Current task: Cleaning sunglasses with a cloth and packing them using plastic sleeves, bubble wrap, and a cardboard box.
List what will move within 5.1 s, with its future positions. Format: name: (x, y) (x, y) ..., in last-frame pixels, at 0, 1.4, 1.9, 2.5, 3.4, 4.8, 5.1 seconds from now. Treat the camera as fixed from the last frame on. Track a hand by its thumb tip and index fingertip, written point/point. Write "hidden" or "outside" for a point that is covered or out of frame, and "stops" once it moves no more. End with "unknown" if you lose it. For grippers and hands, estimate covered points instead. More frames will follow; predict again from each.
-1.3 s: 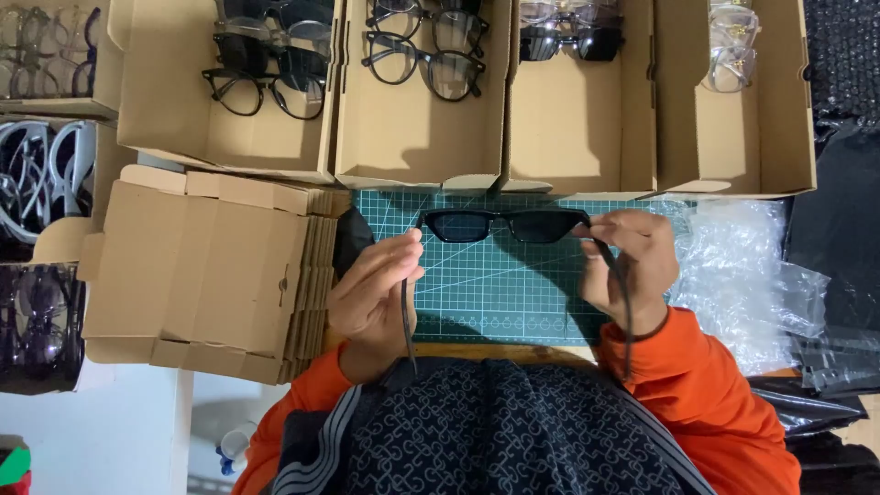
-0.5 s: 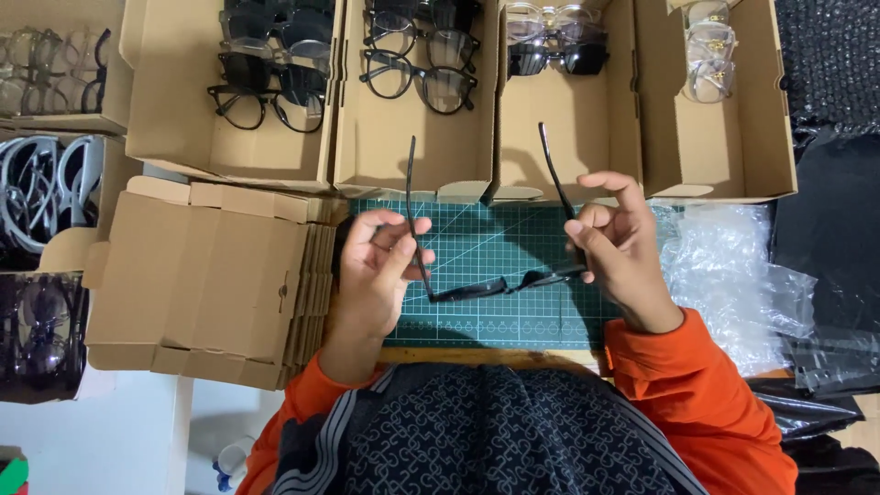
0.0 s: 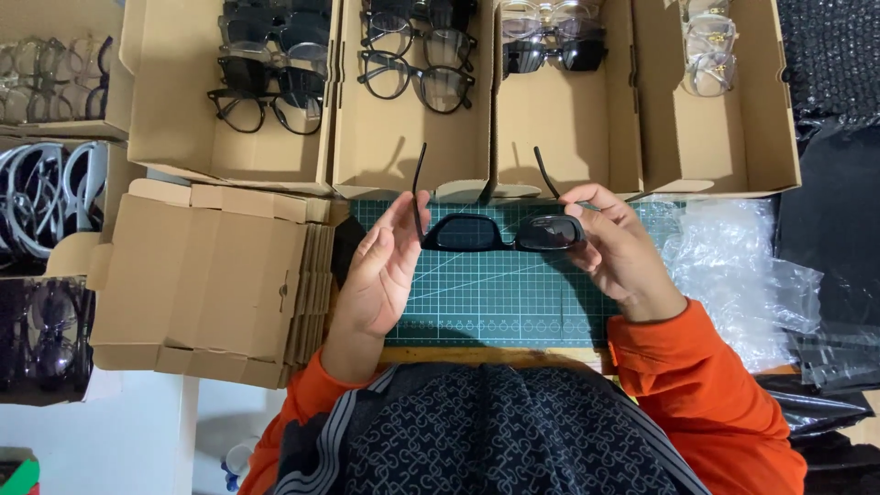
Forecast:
black sunglasses: (507, 239) (499, 230) (500, 240) (486, 226) (496, 279) (488, 279) (482, 259)
left hand: (386, 229)/(404, 195) (419, 259)/(422, 249) (430, 276)/(434, 269) (499, 308)/(508, 305) (399, 259)/(409, 219) (420, 271)/(423, 240) (420, 275)/(402, 259)
right hand: (571, 209)/(564, 200) (588, 232)/(604, 223) (593, 231)/(639, 240) (531, 320)/(518, 316) (604, 218)/(579, 229) (587, 214)/(566, 202) (597, 227)/(601, 215)

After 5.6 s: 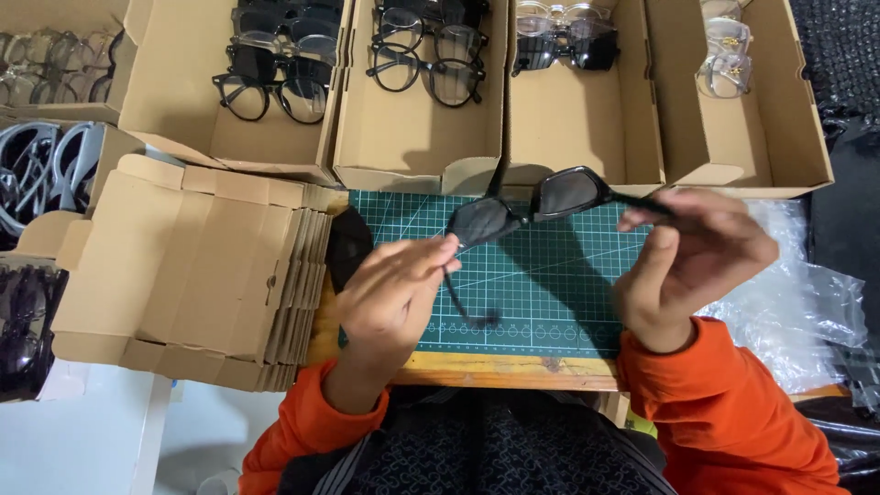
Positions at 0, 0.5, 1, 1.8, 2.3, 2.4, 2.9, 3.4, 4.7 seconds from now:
black sunglasses: (528, 216) (514, 230) (528, 220) (389, 232) (392, 242) (400, 241) (505, 234) (535, 242) (568, 244)
black cleaning cloth: (349, 246) (349, 246) (349, 246) (349, 246) (372, 284) (376, 291) (557, 257) (616, 222) (605, 224)
left hand: (449, 262)/(447, 257) (505, 311)/(521, 317) (433, 265)/(405, 242) (313, 269)/(312, 265) (327, 286)/(320, 278) (329, 283)/(328, 276) (427, 276)/(430, 263) (449, 273)/(456, 273) (515, 308)/(520, 300)
right hand: (678, 221)/(711, 219) (524, 357)/(525, 320) (586, 351)/(572, 333) (557, 247)/(579, 216) (375, 280)/(379, 293) (393, 288)/(394, 292) (601, 201)/(604, 238) (649, 210)/(585, 194) (620, 205)/(655, 165)

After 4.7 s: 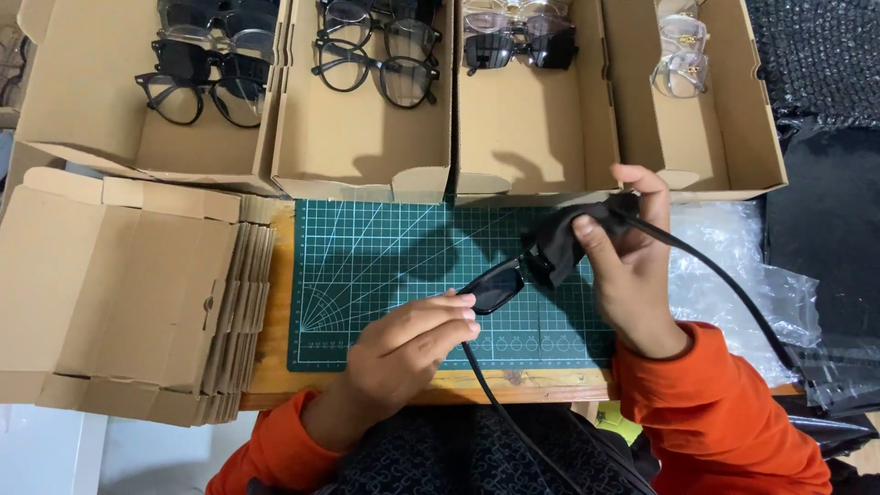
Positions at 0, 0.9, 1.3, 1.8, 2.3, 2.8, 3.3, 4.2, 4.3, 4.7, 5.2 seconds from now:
left hand: (471, 332)/(474, 326) (468, 327)/(472, 325) (467, 327)/(471, 325) (464, 327)/(471, 328) (464, 331)/(471, 326) (465, 329)/(472, 327) (439, 302)/(455, 304) (464, 319)/(469, 318) stops
right hand: (579, 219)/(614, 177) (546, 261)/(596, 166) (544, 258)/(588, 172) (554, 245)/(594, 178) (584, 231)/(621, 169) (558, 248)/(596, 175) (548, 248)/(581, 183) (579, 230)/(609, 174) (582, 227)/(614, 173) (577, 234)/(611, 177) (549, 251)/(561, 190)

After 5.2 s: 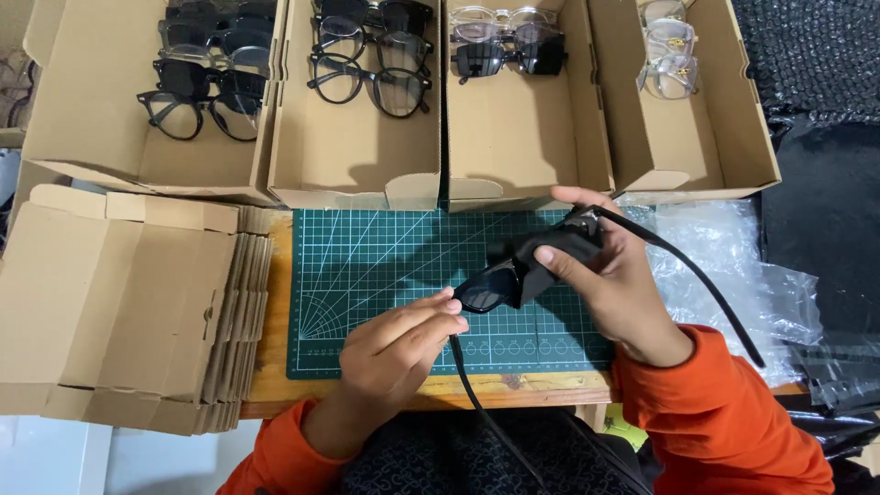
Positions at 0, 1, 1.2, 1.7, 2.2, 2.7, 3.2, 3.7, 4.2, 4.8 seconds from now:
black sunglasses: (518, 263) (511, 258) (512, 256) (511, 256) (508, 257) (509, 261) (483, 234) (481, 231) (479, 233) (483, 240)
black cleaning cloth: (547, 254) (587, 249) (589, 252) (553, 276) (546, 274) (546, 282) (552, 264) (584, 266) (532, 294) (489, 289)
left hand: (464, 322)/(462, 320) (461, 323)/(460, 324) (462, 325)/(462, 326) (465, 332)/(462, 326) (465, 332)/(462, 325) (467, 334)/(465, 330) (454, 311)/(446, 314) (449, 308)/(441, 315) (449, 314)/(443, 319) (461, 321)/(458, 326)
right hand: (541, 253)/(552, 192) (549, 265)/(617, 253) (557, 267)/(642, 245) (539, 260)/(563, 242) (529, 279)/(541, 246) (533, 280)/(538, 258) (575, 252)/(562, 251) (541, 262)/(566, 255) (563, 225)/(551, 276) (542, 300)/(511, 310)

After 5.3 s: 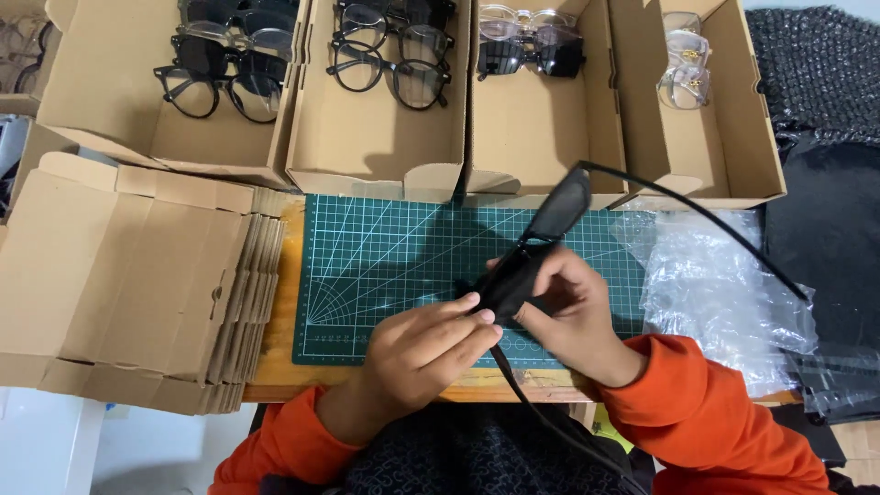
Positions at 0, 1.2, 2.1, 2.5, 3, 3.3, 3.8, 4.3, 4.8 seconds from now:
right hand: (505, 301)/(534, 296) (521, 270)/(577, 182) (503, 293)/(560, 187) (508, 285)/(527, 202) (519, 278)/(539, 198) (520, 273)/(546, 196) (504, 296)/(523, 206) (500, 300)/(511, 211) (519, 277)/(540, 198)

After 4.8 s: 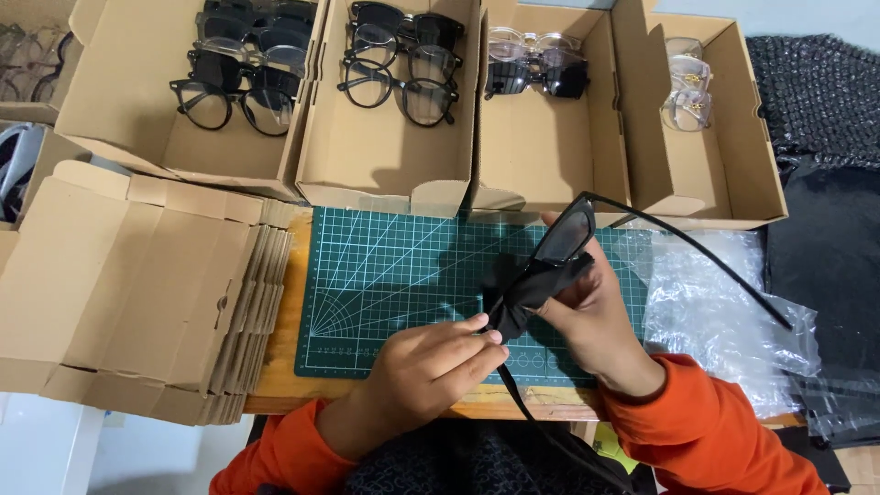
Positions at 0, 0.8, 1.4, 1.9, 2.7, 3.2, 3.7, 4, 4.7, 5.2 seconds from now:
black sunglasses: (536, 263) (532, 265) (536, 262) (521, 255) (525, 296) (522, 292) (538, 300) (536, 306) stops
black cleaning cloth: (525, 293) (519, 298) (525, 293) (553, 270) (580, 246) (658, 243) (624, 253) (684, 269) (644, 255) (669, 254)
left hand: (502, 351)/(504, 348) (505, 355)/(505, 348) (505, 354)/(504, 348) (492, 345)/(490, 337) (460, 338)/(477, 332) (484, 340)/(487, 324) (483, 344)/(486, 333) (485, 346)/(490, 332) (490, 355)/(489, 346) (481, 349)/(489, 347)
right hand: (523, 295)/(545, 216) (507, 316)/(524, 225) (525, 290)/(538, 223) (540, 285)/(574, 214) (589, 245)/(647, 186) (650, 238)/(738, 190) (597, 247)/(673, 173) (679, 247)/(816, 251) (622, 245)/(726, 191) (645, 242)/(760, 198)

